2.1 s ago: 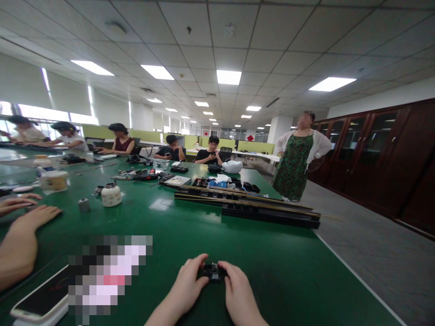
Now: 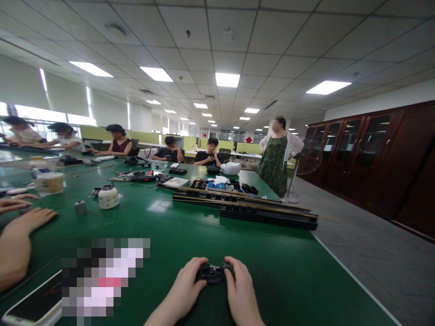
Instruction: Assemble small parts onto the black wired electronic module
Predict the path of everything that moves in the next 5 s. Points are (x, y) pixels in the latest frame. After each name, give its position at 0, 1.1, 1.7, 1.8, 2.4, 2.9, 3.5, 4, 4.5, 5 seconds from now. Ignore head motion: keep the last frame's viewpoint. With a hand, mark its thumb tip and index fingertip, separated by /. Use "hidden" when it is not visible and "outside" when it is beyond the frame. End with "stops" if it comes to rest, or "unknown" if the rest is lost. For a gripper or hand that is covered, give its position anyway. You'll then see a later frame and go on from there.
left hand: (201, 283)/(209, 262) (200, 284)/(210, 263) (200, 284)/(210, 265) (201, 283)/(210, 266) (202, 283)/(211, 264) (201, 285)/(207, 259) (207, 280)/(209, 254) (205, 280)/(210, 258) (207, 276)/(209, 259) (211, 279)/(211, 258)
right hand: (229, 269)/(224, 260) (228, 270)/(224, 264) (216, 280)/(211, 272) (216, 284)/(210, 276) (219, 288)/(211, 273) (222, 284)/(215, 269) (224, 276)/(218, 262) (225, 280)/(219, 262) (221, 281)/(216, 265) (219, 277)/(214, 269)

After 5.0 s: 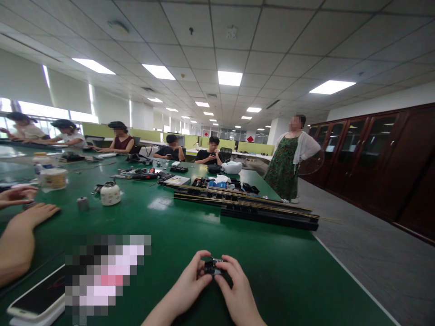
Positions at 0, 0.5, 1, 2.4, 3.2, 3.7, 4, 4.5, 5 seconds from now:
right hand: (220, 275)/(215, 267) (219, 275)/(215, 267) (220, 276)/(215, 267) (235, 262)/(234, 255) (230, 264)/(229, 257) (219, 279)/(213, 271) (218, 281)/(213, 272) (218, 280)/(214, 271) (220, 278)/(214, 272)

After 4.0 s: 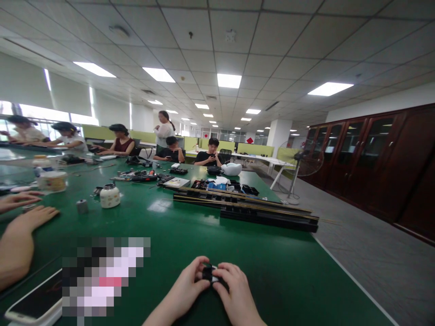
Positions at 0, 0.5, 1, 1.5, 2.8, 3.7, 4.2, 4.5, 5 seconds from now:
left hand: (206, 286)/(211, 263) (209, 284)/(210, 262) (211, 277)/(209, 261) (211, 278)/(209, 259) (205, 277)/(207, 255) (200, 288)/(207, 264) stops
right hand: (217, 284)/(211, 274) (217, 282)/(212, 273) (218, 280)/(212, 274) (219, 281)/(213, 267) (218, 281)/(218, 262) (219, 287)/(217, 265) (217, 287)/(216, 265) (216, 287)/(212, 275) (216, 288)/(212, 278)

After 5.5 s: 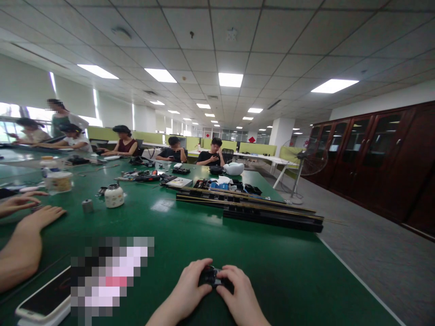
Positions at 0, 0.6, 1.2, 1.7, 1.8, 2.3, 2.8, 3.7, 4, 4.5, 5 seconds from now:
black wired electronic module: (211, 276) (213, 276) (213, 274) (213, 275) (213, 275) (210, 276) (210, 275) (213, 273) (216, 267) stops
small gray part: hidden (232, 265) (254, 259) (242, 262) (233, 268) hidden hidden hidden hidden hidden hidden
left hand: (206, 288)/(212, 263) (205, 286)/(213, 265) (204, 284)/(212, 263) (205, 284)/(212, 264) (204, 284)/(212, 265) (205, 285)/(214, 267) (206, 284)/(213, 266) (208, 280)/(213, 261) (211, 264)/(209, 248) (216, 271)/(215, 262) (205, 253)/(212, 255)
right hand: (222, 288)/(217, 278) (232, 269)/(230, 260) (254, 261)/(254, 253) (242, 265)/(242, 256) (233, 272)/(230, 264) (219, 282)/(213, 274) (221, 281)/(214, 273) (225, 284)/(218, 269) (225, 279)/(220, 264) (223, 280)/(217, 267) (223, 275)/(217, 270)

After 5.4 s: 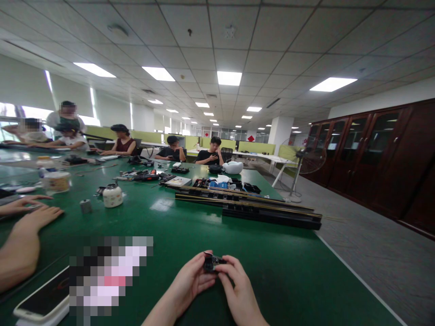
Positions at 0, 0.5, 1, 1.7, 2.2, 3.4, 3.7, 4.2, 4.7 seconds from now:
left hand: (207, 257)/(211, 252) (208, 258)/(211, 252) (208, 256)/(209, 249) (214, 277)/(211, 256) (213, 280)/(211, 259) (215, 283)/(213, 262) stops
right hand: (222, 272)/(214, 270) (223, 272)/(215, 269) (224, 273)/(221, 259) (225, 274)/(222, 258) (225, 274)/(221, 259) (220, 279)/(215, 272) stops

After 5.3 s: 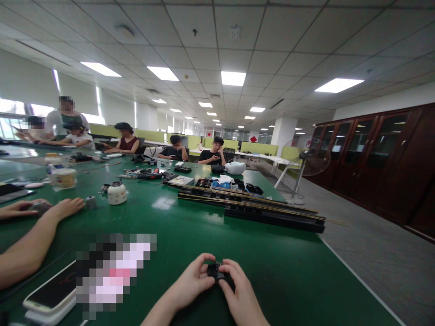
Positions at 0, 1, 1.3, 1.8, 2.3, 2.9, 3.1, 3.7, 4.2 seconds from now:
small gray part: hidden (250, 260) (261, 256) (240, 261) hidden hidden hidden hidden hidden
right hand: (224, 279)/(218, 272) (249, 260)/(249, 251) (259, 259)/(261, 250) (240, 265)/(242, 252) (223, 277)/(218, 269) (224, 280)/(218, 272) (226, 279)/(218, 271) (224, 282)/(221, 263) (225, 281)/(222, 262)

